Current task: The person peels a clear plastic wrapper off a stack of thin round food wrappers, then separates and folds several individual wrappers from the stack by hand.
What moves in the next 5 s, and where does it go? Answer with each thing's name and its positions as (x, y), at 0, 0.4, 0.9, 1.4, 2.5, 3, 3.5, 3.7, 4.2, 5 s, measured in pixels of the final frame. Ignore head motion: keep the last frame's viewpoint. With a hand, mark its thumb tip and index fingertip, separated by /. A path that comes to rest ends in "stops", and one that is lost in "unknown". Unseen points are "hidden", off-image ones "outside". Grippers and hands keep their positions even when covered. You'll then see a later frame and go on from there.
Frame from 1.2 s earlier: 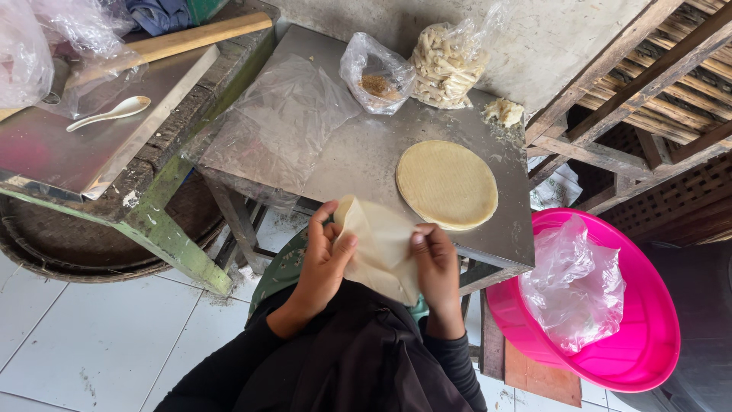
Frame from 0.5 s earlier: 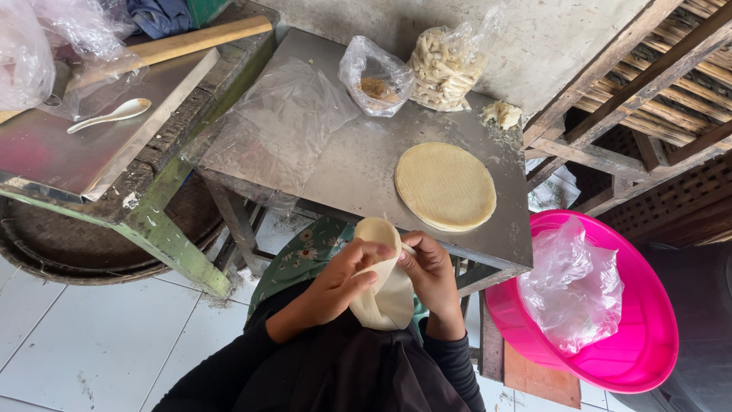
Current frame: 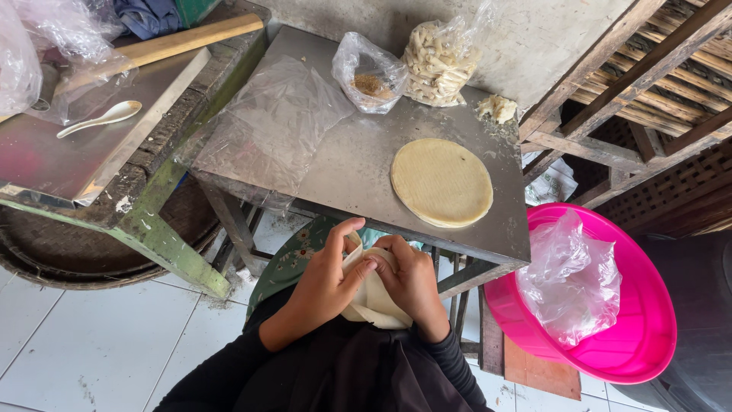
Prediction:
thin round pale food wrapper: (364, 286) (343, 254) (299, 243) (150, 230) (207, 233) (241, 235) (393, 271) (447, 172) (521, 176) (464, 151)
thin round pale food wrapper: (384, 298) (417, 247) (461, 240) (479, 193) (440, 178) (457, 205) stops
left hand: (374, 263)/(360, 219) (317, 228)/(307, 198) (223, 206)/(211, 178) (128, 203)/(101, 188) (172, 199)/(153, 178) (234, 204)/(223, 175) (422, 211)/(447, 175) (436, 120)/(467, 99) (477, 186)/(493, 137) (430, 140)/(443, 143)
right hand: (371, 257)/(378, 248) (465, 219)/(454, 230) (580, 203)/(557, 195) (532, 144)/(518, 129) (477, 187)/(487, 177) (475, 186)/(494, 171) (448, 244)/(442, 222) (502, 159)/(505, 153) (549, 139)/(557, 142) (497, 176)/(486, 173)

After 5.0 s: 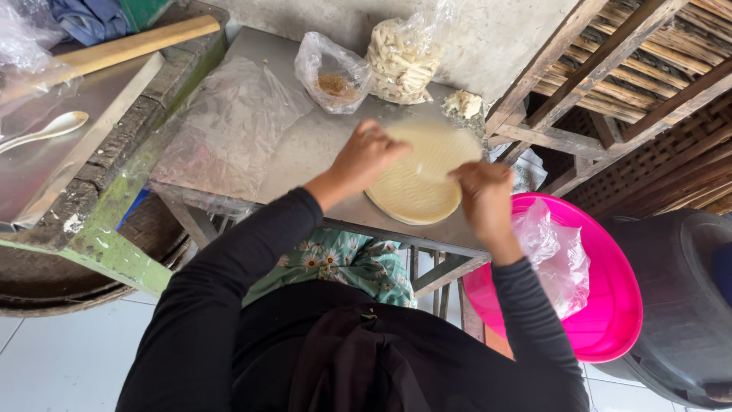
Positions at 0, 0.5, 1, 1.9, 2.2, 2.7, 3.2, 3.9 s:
thin round pale food wrapper: (428, 158) (413, 178) (410, 179) (412, 180) (412, 180) (411, 181) stops
left hand: (396, 148)/(409, 151) (377, 199)/(387, 197) (374, 201)/(387, 199) (370, 199)/(384, 196) (371, 202)/(385, 198) (372, 201)/(385, 197) (289, 164)/(302, 148) (8, 107)/outside
right hand: (462, 179)/(451, 178) (444, 223)/(431, 214) (439, 222)/(432, 214) (444, 222)/(434, 216) (444, 222)/(435, 217) (444, 222)/(435, 217) (448, 224)/(438, 217) (452, 222)/(444, 215)

